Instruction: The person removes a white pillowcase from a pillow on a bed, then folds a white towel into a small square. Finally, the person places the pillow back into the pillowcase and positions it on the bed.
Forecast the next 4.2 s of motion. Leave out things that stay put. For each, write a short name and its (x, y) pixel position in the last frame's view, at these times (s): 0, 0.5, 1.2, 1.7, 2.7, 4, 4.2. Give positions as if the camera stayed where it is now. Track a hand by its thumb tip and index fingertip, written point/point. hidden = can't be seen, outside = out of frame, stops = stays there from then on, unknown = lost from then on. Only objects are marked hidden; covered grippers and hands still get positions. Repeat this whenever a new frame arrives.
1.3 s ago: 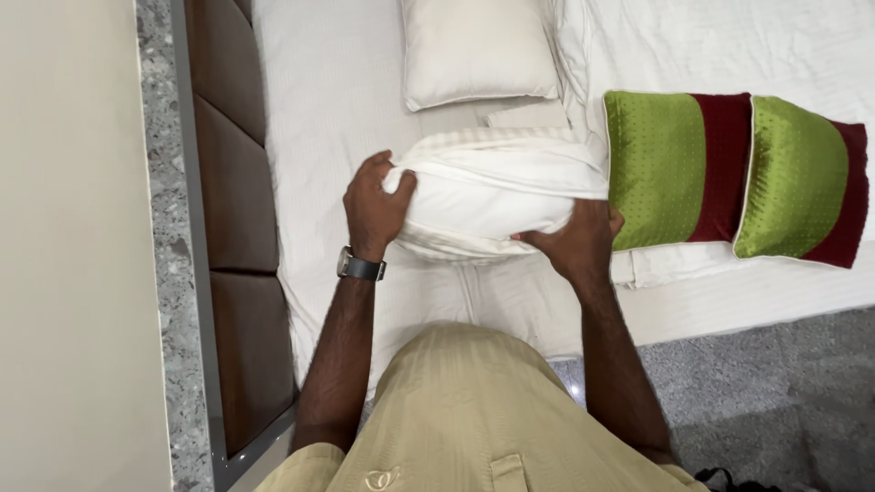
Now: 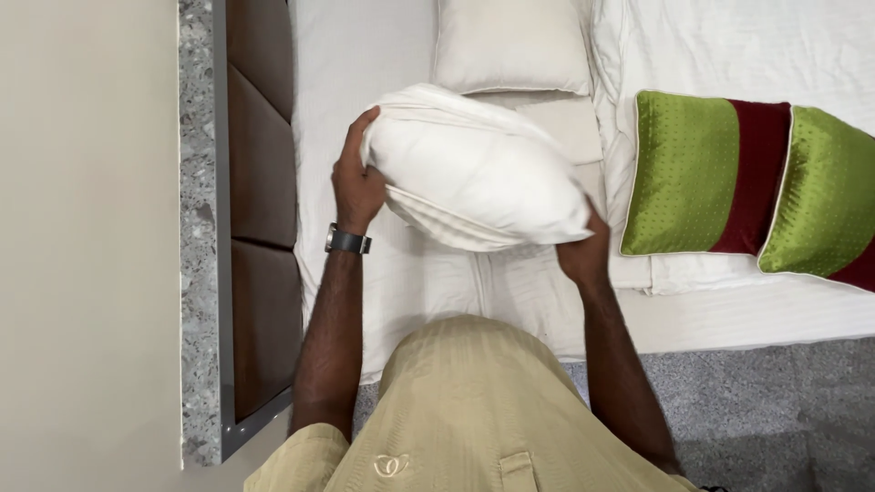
white pillow: (476, 171) (538, 247) (530, 222) (511, 252) (499, 186) (483, 142) (488, 148)
white striped pillowcase: (458, 227) (540, 200) (536, 173) (523, 192) (503, 258) (499, 232) (498, 238)
left hand: (368, 171)/(366, 106) (451, 194)/(471, 179) (431, 182)/(403, 149) (529, 221)/(473, 158) (446, 148)/(392, 120) (463, 230)/(432, 187) (462, 234)/(432, 191)
right hand: (550, 213)/(574, 176) (574, 218)/(574, 211) (552, 221)/(583, 180) (536, 231)/(554, 215) (614, 240)/(614, 236) (559, 223)/(560, 210) (540, 226)/(558, 198)

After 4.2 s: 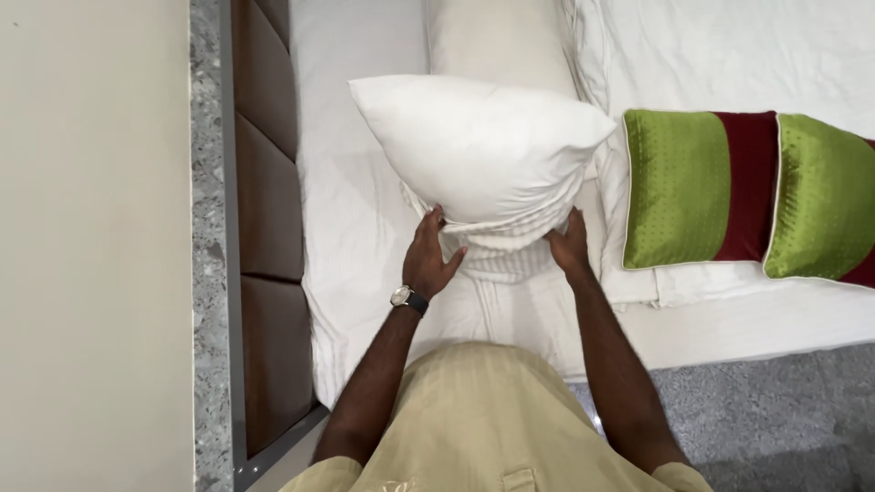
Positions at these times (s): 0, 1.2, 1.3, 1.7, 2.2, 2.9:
white pillow: (485, 157) (446, 234) (447, 234) (444, 242) (446, 247) (459, 227)
white striped pillowcase: (502, 246) (461, 257) (462, 256) (464, 259) (470, 261) (472, 220)
left hand: (465, 245)/(432, 205) (426, 234)/(409, 227) (424, 237)/(415, 233) (447, 284)/(447, 282) (448, 295)/(440, 298) (415, 217)/(380, 181)
right hand: (545, 230)/(561, 201) (459, 233)/(454, 222) (463, 215)/(464, 196) (479, 240)/(490, 240) (570, 273)/(585, 278) (568, 232)/(568, 243)

